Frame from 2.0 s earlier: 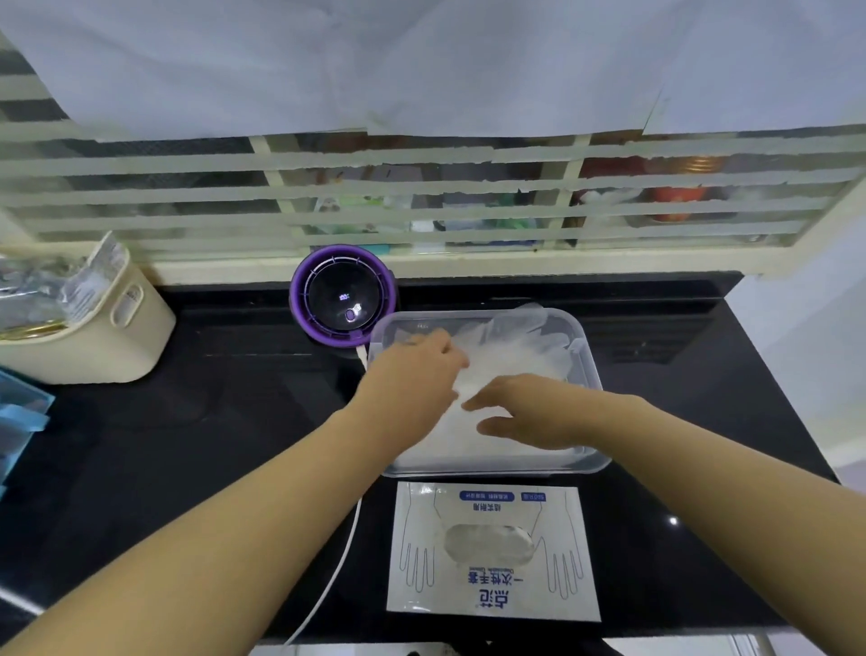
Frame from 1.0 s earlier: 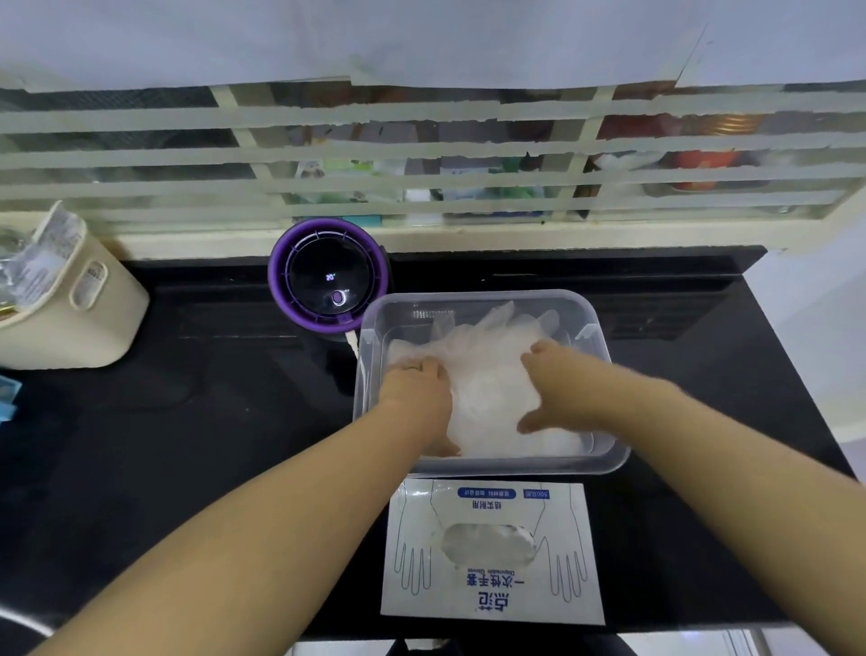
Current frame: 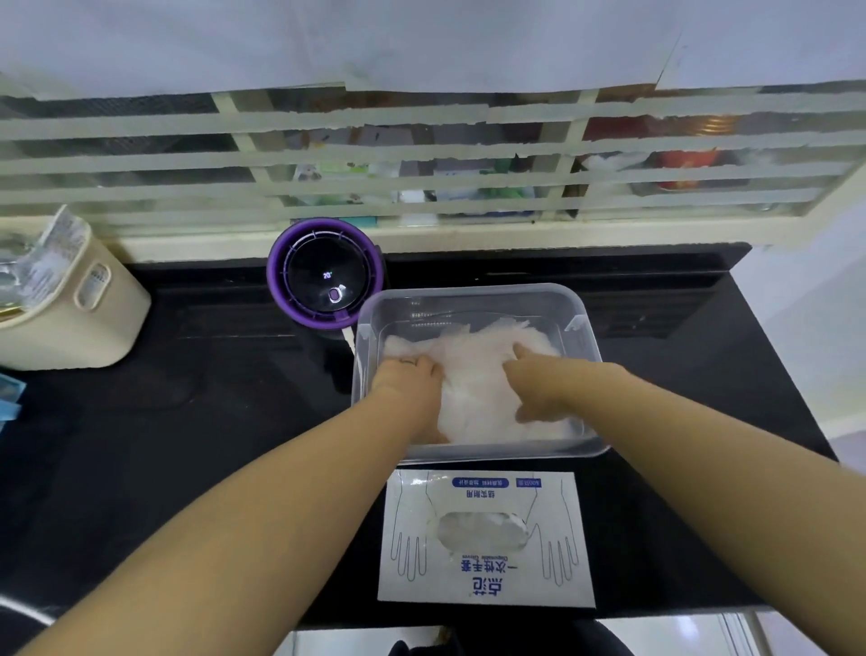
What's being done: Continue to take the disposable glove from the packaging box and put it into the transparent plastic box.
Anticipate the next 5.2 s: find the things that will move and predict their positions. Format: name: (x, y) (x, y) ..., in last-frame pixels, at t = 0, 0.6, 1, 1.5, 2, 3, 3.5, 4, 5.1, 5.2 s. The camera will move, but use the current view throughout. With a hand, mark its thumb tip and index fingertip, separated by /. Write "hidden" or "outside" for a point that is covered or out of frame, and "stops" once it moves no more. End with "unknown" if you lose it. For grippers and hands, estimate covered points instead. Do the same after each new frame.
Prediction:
clear disposable glove: hidden hidden hidden hidden (459, 487) (461, 379) (465, 365) (471, 376) (478, 377) (481, 378)
left hand: (452, 430)/(439, 358) (427, 392)/(455, 364) (429, 533)/(466, 521) (434, 593)/(467, 500) (446, 597)/(465, 489) (386, 344)/(375, 270) (446, 418)/(437, 378) (434, 421)/(425, 378) (446, 434)/(426, 398) (448, 425)/(428, 405)
right hand: (510, 412)/(506, 370) (536, 350)/(523, 325) (524, 533)/(500, 524) (479, 524)/(478, 520) (528, 436)/(515, 437) (499, 338)/(477, 338) (490, 405)/(471, 343) (510, 422)/(498, 348) (516, 424)/(520, 402) (525, 422)/(529, 411)

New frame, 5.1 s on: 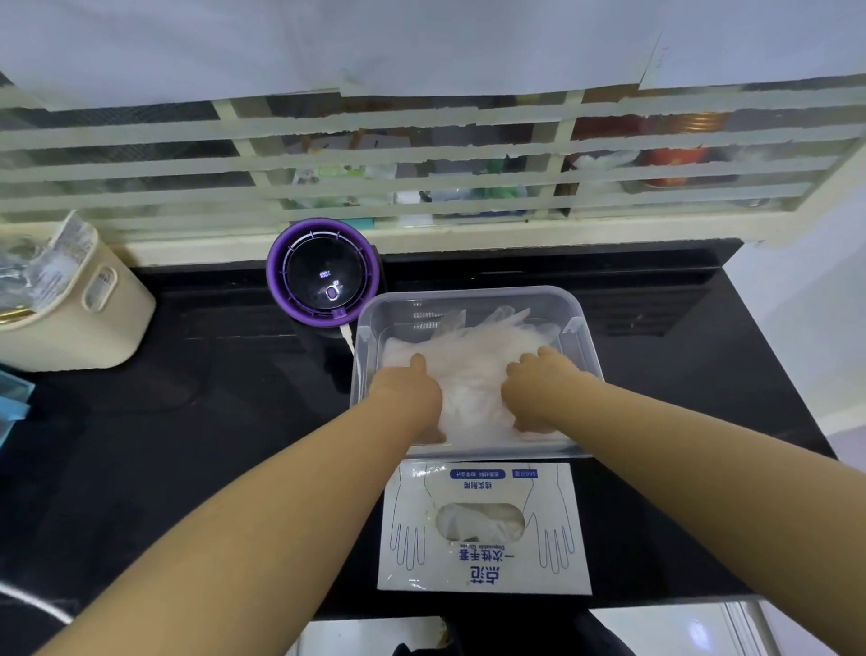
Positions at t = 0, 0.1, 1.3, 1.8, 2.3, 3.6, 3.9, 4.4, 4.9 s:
clear disposable glove: hidden hidden hidden (445, 369) (440, 265) (451, 352) (484, 345) (466, 375) hidden
left hand: (443, 428)/(423, 393) (444, 419)/(425, 400) (445, 572)/(448, 475) (446, 485)/(470, 447) (261, 206)/(428, 253) (406, 360)/(384, 332) (448, 375)/(457, 346) (444, 442)/(443, 374) (444, 429)/(437, 374)
right hand: (510, 417)/(515, 396) (519, 415)/(524, 405) (462, 513)/(473, 512) (517, 321)/(509, 331) (508, 308)/(493, 304) (453, 407)/(430, 364) (445, 420)/(424, 384) (501, 416)/(473, 359) (504, 379)/(485, 346)

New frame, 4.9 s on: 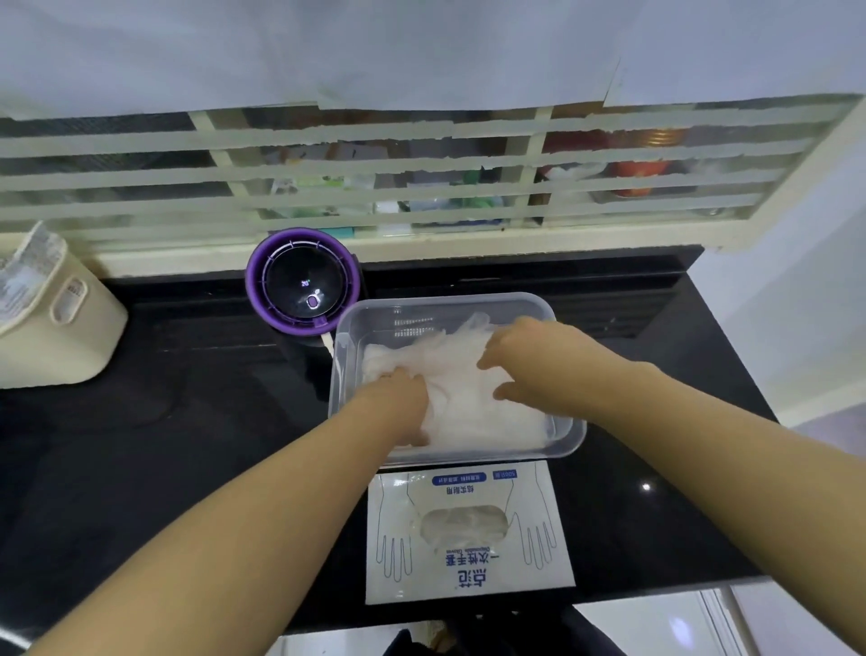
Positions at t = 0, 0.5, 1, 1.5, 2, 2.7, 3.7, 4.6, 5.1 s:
clear disposable glove: hidden hidden hidden (435, 533) (430, 382) (465, 387) (442, 383) stops
left hand: (427, 434)/(419, 380) (415, 459)/(436, 455) (419, 594)/(452, 500) (423, 600)/(432, 493) (346, 358)/(380, 338) (439, 341)/(437, 330) (424, 429)/(390, 390) (403, 435)/(385, 402) (385, 426)/(374, 401)
right hand: (485, 383)/(465, 351) (484, 533)/(445, 521) (463, 519)/(457, 515) (450, 456)/(440, 444) (483, 365)/(468, 359) (424, 332)/(415, 330) (473, 421)/(458, 360) (488, 418)/(489, 389) (488, 425)/(486, 382)

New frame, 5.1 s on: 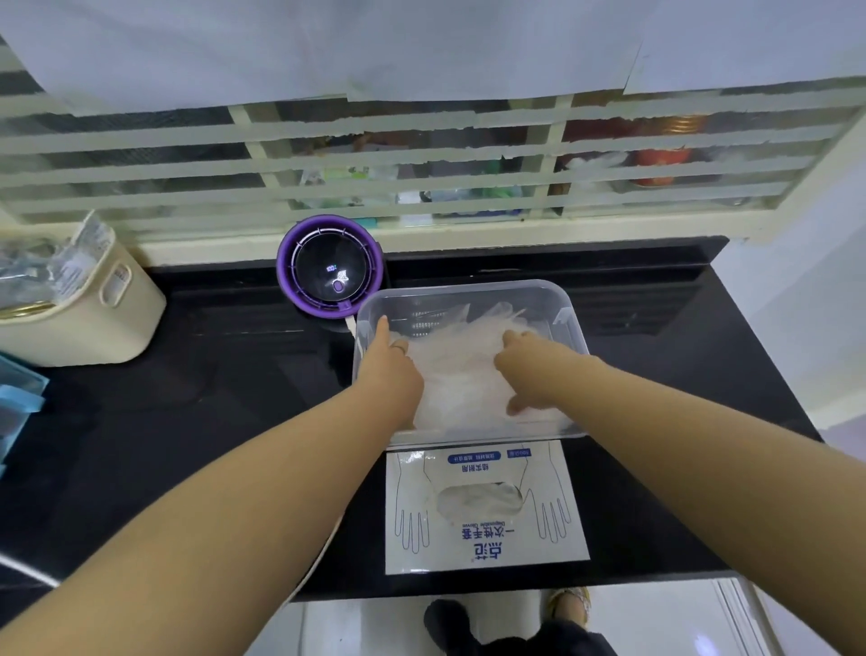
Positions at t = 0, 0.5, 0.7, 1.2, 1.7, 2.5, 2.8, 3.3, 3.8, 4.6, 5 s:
clear disposable glove: hidden hidden hidden hidden hidden (430, 470) (486, 408) (508, 334) (461, 342) (473, 362) (475, 331)
left hand: (405, 407)/(395, 384) (416, 409)/(419, 377) (421, 411)/(432, 399) (426, 549)/(460, 488) (424, 550)/(459, 483) (415, 556)/(424, 490) (412, 482)/(447, 435) (451, 288)/(460, 251) (417, 331)/(418, 285) (446, 406)/(447, 358) (450, 399)/(447, 355)
right hand: (506, 407)/(504, 366) (507, 350)/(492, 319) (462, 436)/(448, 429) (494, 484)/(477, 482) (482, 494)/(446, 490) (457, 417)/(455, 414) (481, 326)/(466, 327) (516, 287)/(470, 266) (483, 365)/(490, 321) (482, 341)/(474, 320) (466, 376)/(439, 349)

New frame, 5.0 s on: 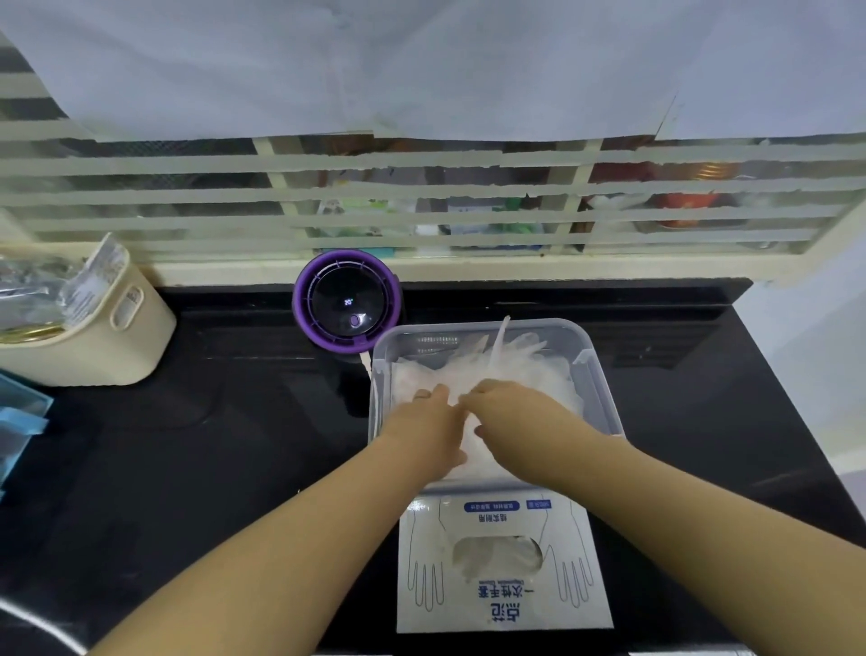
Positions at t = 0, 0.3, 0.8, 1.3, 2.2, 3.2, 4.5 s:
clear disposable glove: (494, 373) (488, 401) (488, 410) hidden hidden hidden hidden
left hand: (466, 443)/(463, 395) (466, 441)/(458, 397) (437, 449)/(442, 396) (436, 451)/(460, 388) (437, 436)/(435, 415) (425, 604)/(465, 561) (422, 602)/(463, 556)
right hand: (485, 423)/(457, 392) (496, 430)/(517, 384) (503, 434)/(515, 400) (510, 403)/(479, 382) (511, 436)/(511, 414) (516, 556)/(485, 543) (543, 451)/(537, 462)

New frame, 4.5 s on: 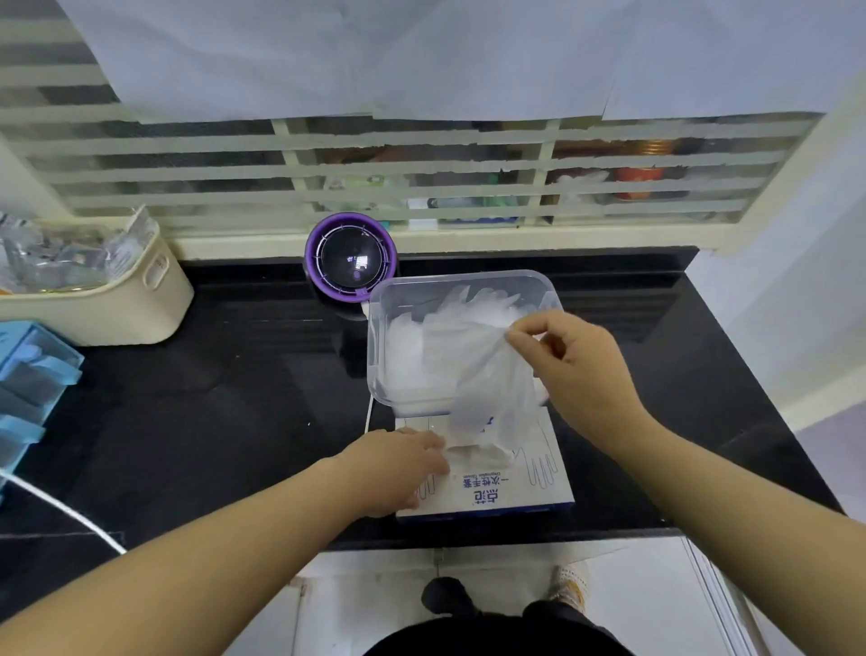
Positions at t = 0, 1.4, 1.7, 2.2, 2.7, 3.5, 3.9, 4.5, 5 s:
clear disposable glove: (480, 379) (469, 335) (470, 342) (467, 356) hidden hidden hidden hidden hidden
clear disposable glove: hidden hidden hidden hidden hidden hidden hidden (453, 399) (496, 302)
left hand: (419, 494)/(453, 462) (459, 379)/(459, 323) (450, 393)/(443, 342) (445, 400)/(437, 340) (447, 368)/(437, 349) (436, 500)/(461, 457) (435, 502)/(457, 442) (436, 498)/(457, 439) (419, 389)/(439, 355)
right hand: (510, 333)/(505, 341) (468, 352)/(457, 323) (486, 360)/(494, 324) (496, 403)/(492, 329) (496, 335)/(480, 320) (502, 446)/(464, 451) (470, 457)/(480, 461) (488, 371)/(485, 373) (525, 251)/(512, 257)

